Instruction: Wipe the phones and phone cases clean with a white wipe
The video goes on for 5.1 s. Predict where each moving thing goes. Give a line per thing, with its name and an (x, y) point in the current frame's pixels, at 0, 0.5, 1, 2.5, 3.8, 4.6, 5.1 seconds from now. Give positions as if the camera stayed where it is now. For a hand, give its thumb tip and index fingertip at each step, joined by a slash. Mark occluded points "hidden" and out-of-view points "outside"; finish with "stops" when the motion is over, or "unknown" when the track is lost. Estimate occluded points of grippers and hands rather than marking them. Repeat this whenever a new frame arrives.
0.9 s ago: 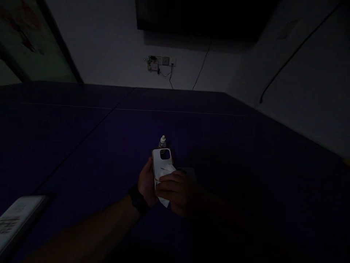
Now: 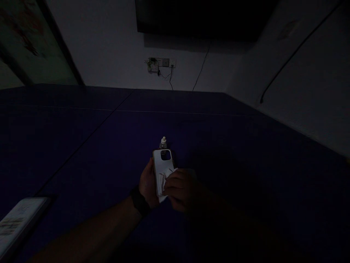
white wipe: (166, 183) (165, 183) (174, 174) (172, 180) (170, 178) (169, 176) (172, 178)
right hand: (166, 196)/(160, 198) (165, 199)/(159, 201) (173, 188)/(174, 191) (174, 192)/(175, 198) (172, 189)/(171, 194) (171, 187)/(170, 191) (176, 183)/(171, 186)

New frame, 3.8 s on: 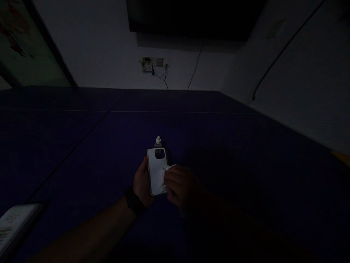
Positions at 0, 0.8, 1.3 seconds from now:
right hand: (167, 188)/(167, 193) (167, 186)/(166, 190) (171, 182)/(166, 185)

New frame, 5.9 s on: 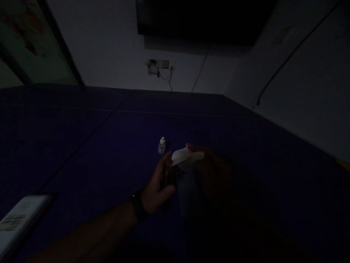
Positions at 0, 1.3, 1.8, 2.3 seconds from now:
clear phone case with yellowed edges: (167, 178) (166, 182) (165, 186) (165, 191)
white wipe: (185, 157) (171, 163) (169, 181) (170, 173)
left hand: (173, 184)/(172, 155) (177, 195)/(175, 163) unknown
right hand: (198, 157)/(188, 152) (179, 178)/(167, 172) (177, 195)/(164, 189) (180, 181)/(169, 177)

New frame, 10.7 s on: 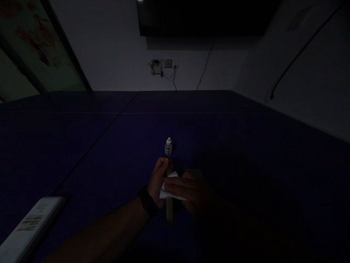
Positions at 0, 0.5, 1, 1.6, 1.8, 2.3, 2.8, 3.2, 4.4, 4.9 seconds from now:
clear phone case with yellowed edges: (170, 197) (168, 195) (166, 179) (169, 177) (168, 181) (167, 181) (167, 180) (167, 179) hidden (176, 190)
white wipe: (171, 186) (170, 183) (173, 200) (173, 185) (175, 203) (175, 205) (172, 192) (173, 201) (175, 199) (182, 186)
left hand: (169, 160)/(167, 166) (166, 155)/(166, 161) (163, 153)/(166, 160) stops
right hand: (177, 197)/(161, 192) (177, 189)/(160, 183) (181, 208)/(162, 208) (180, 195)/(164, 190) (184, 210)/(168, 207) (180, 209)/(164, 206) (179, 201)/(163, 199) (179, 205)/(162, 202) (180, 212)/(163, 203) (175, 210)/(174, 177)

